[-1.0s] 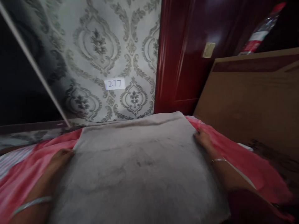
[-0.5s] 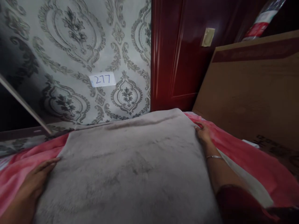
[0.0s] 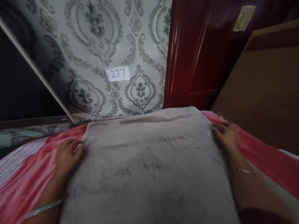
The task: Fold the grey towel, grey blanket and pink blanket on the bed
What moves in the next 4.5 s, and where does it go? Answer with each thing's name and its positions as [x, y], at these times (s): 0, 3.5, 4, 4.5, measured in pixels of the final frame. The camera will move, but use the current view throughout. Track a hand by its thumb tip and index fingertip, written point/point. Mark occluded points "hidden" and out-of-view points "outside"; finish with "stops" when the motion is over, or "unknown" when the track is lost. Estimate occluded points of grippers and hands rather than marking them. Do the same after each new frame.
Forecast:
grey plush towel: [147, 167] [149, 161] [149, 162] [150, 182]
right hand: [212, 127]/[210, 124] [197, 131]/[195, 133] [197, 137]/[196, 137] [236, 137]/[233, 137]

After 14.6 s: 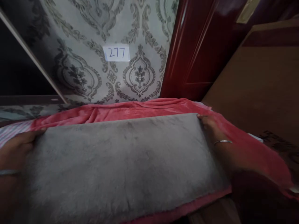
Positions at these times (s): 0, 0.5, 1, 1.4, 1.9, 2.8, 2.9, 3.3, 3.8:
grey plush towel: [128, 161] [132, 163] [136, 166] [136, 161] [133, 161] [122, 165] [122, 165] [125, 160] [129, 167]

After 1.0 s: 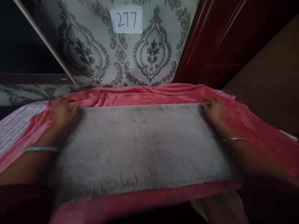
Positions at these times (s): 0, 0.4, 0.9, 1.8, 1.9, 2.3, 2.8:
grey plush towel: [143, 147] [142, 143] [140, 142] [130, 144] [130, 144] [133, 140] [137, 145]
left hand: [80, 103]/[77, 102] [125, 109]/[124, 110] [124, 108]/[125, 108] [117, 191]/[129, 168] [116, 187]/[128, 169] [133, 176]/[139, 166] [125, 178]/[137, 175]
right hand: [202, 104]/[202, 101] [165, 107]/[163, 107] [166, 105]/[165, 106] [202, 153]/[196, 139] [209, 151]/[204, 139] [242, 146]/[235, 142] [244, 144]/[247, 150]

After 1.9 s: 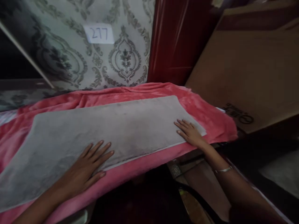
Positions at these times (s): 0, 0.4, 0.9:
grey plush towel: [111, 133] [114, 127] [116, 129]
left hand: [104, 174]/[113, 155] [118, 159]/[123, 152] [111, 162]/[121, 157]
right hand: [176, 131]/[173, 123] [196, 123]/[193, 122] [196, 121]/[199, 125]

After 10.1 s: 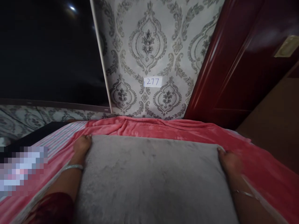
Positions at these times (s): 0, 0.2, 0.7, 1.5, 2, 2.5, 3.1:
grey plush towel: [153, 182] [153, 179] [153, 178] [147, 186] stops
right hand: [219, 147]/[223, 154] [224, 147]/[229, 154] [221, 148]/[225, 154] [170, 153]/[169, 143] unknown

